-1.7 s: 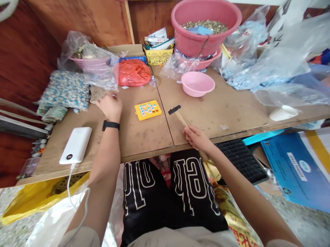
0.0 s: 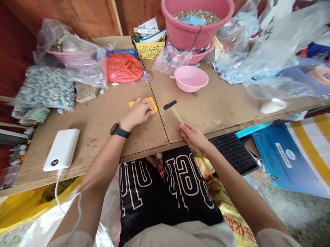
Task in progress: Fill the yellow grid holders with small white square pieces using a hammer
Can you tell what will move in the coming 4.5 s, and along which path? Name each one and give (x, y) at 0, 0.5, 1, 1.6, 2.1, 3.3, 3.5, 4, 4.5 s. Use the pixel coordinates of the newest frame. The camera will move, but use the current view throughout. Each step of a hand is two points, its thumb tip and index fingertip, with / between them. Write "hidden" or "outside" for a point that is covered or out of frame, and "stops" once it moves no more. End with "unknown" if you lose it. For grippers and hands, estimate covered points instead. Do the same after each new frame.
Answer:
small hammer with wooden handle: (177, 115) (177, 116) (175, 118) (174, 118) (160, 119) (171, 112) stops
yellow grid holder: (144, 107) (144, 107) (143, 107) (140, 106) (135, 103) stops
left hand: (153, 112)/(152, 114) (152, 116)/(152, 118) (152, 115)/(151, 116) (146, 111)/(148, 111) (142, 108)/(144, 108) (151, 117)/(145, 108) stops
right hand: (178, 125)/(180, 130) (178, 125)/(180, 130) (177, 127)/(179, 132) (176, 127)/(180, 133) (167, 127)/(170, 129) (172, 120)/(175, 126) stops

